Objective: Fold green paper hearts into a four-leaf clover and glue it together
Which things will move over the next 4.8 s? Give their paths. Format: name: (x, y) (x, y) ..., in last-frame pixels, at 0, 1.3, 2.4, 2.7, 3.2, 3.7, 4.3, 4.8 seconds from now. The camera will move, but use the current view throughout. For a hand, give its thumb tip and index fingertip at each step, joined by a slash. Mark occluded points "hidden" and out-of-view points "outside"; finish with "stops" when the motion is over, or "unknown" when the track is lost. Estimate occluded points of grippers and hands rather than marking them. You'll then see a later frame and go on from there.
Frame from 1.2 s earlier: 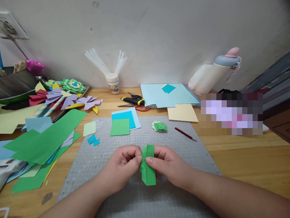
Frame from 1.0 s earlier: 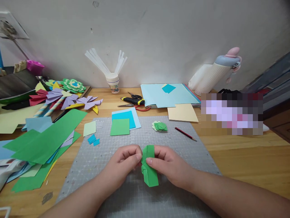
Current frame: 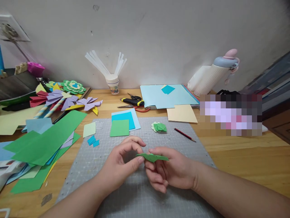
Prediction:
green folded paper heart: (152, 157) (149, 156) (148, 156) (149, 155) (149, 157) (145, 156) (145, 145) (150, 146)
left hand: (143, 157)/(141, 160) (142, 152)/(143, 153) (142, 153)/(142, 155) (142, 154)/(143, 156) (142, 156)/(145, 160) (133, 157)/(142, 155) (136, 159)/(145, 155) (144, 149)/(141, 155)
right hand: (149, 150)/(152, 167) (149, 155)/(152, 157) (148, 155)/(150, 158) (148, 155)/(150, 158) (148, 156)/(151, 160) (152, 140)/(152, 158) (149, 142)/(145, 156) (148, 149)/(147, 155)

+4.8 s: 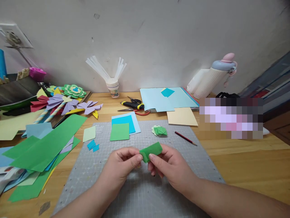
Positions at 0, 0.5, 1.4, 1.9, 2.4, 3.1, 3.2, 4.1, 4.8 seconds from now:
green folded paper heart: (150, 151) (150, 152) (151, 155) (150, 158) (150, 159) (149, 169) (148, 167) (150, 163) (149, 164)
left hand: (144, 155)/(142, 160) (144, 154)/(141, 160) (146, 157)/(141, 161) (145, 156)/(139, 160) (145, 158)/(140, 160) (145, 161)/(139, 168) (145, 158)/(140, 165) (146, 158)/(143, 165) (145, 159)/(138, 170)
right hand: (148, 155)/(148, 161) (147, 156)/(148, 163) (146, 158)/(151, 164) (145, 156)/(150, 165) (147, 155)/(151, 165) (146, 163)/(151, 168) (146, 162)/(152, 167) (147, 156)/(153, 162) (147, 158)/(152, 163)

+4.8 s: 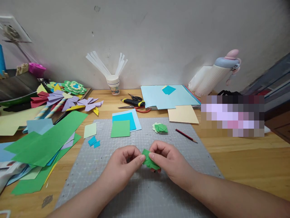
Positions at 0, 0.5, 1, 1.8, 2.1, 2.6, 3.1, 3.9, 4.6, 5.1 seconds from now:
green folded paper heart: (150, 160) (148, 154) (149, 156) (148, 157) (150, 155) (148, 154) (149, 156) (143, 153) stops
left hand: (147, 155)/(139, 165) (145, 151)/(142, 153) (142, 157)/(141, 161) (141, 152)/(145, 160) (148, 154)/(146, 156) (144, 150)/(141, 154) (151, 157)/(144, 150) (150, 157)/(140, 159) (149, 153)/(140, 159) (149, 156)/(140, 161)

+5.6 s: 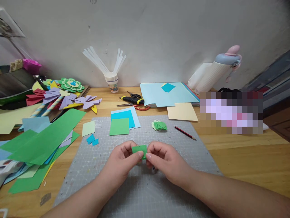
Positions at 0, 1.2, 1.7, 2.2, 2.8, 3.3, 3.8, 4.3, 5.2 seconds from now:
green folded paper heart: (140, 151) (142, 155) (144, 156) (147, 151) (141, 144) (143, 147) (144, 150) (144, 144) (155, 129)
left hand: (147, 152)/(137, 157) (149, 154)/(140, 161) (150, 156)/(140, 163) (135, 152)/(140, 142) (143, 148)/(138, 149) (143, 148)/(138, 156) (143, 145)/(138, 152) (136, 142)/(136, 143) (124, 132)/(117, 122)
right hand: (146, 155)/(151, 161) (146, 151)/(149, 157) (146, 154)/(152, 159) (150, 146)/(156, 151) (147, 148)/(149, 151) (147, 150)/(152, 155) (149, 148)/(153, 154) (150, 142)/(154, 147) (159, 132)/(156, 125)

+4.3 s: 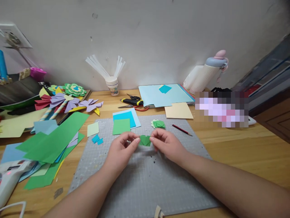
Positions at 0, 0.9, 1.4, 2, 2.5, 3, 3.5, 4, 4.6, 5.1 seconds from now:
green folded paper heart: (145, 140) (154, 127) (160, 124) stops
green paper square: (121, 127) (123, 126) (122, 125) (139, 130) (136, 132) (137, 135) stops
left hand: (138, 138)/(138, 139) (126, 131)/(120, 122) (127, 131)/(123, 120) (133, 137)/(133, 122) (133, 132)/(129, 134) (135, 132)/(132, 136) (135, 131)/(132, 137) (134, 132)/(132, 136) (127, 127)/(129, 132) (132, 129)/(130, 132)
right hand: (150, 138)/(154, 141) (158, 128)/(155, 123) (145, 136)/(142, 134) (144, 131)/(144, 133) (146, 124)/(138, 129) (139, 133)/(136, 134) (139, 133)/(136, 136) (140, 133)/(137, 136) (139, 133)/(138, 135) (140, 131)/(140, 134)

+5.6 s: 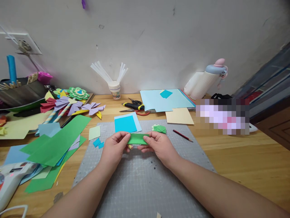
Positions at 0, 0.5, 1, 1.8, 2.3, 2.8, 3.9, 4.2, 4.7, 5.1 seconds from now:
green paper square: (138, 139) (144, 152) (139, 141) (135, 145) (135, 142) (138, 146) (139, 138) (135, 144) (143, 138) (150, 139)
left hand: (133, 134)/(131, 137) (140, 150)/(138, 154) (137, 142)/(133, 144) (138, 143)/(135, 146) (137, 141)/(134, 142) (135, 141)/(133, 146) (138, 144)/(138, 133) (134, 141)/(136, 138) (137, 141)/(134, 130) (134, 147)/(145, 136)
right hand: (142, 136)/(142, 138) (141, 144)/(145, 146) (143, 138)/(145, 144) (143, 143)/(145, 147) (143, 141)/(145, 143) (143, 140)/(146, 145) (145, 133)/(150, 141) (140, 141)/(148, 146) (144, 135)/(142, 136) (144, 135)/(142, 139)

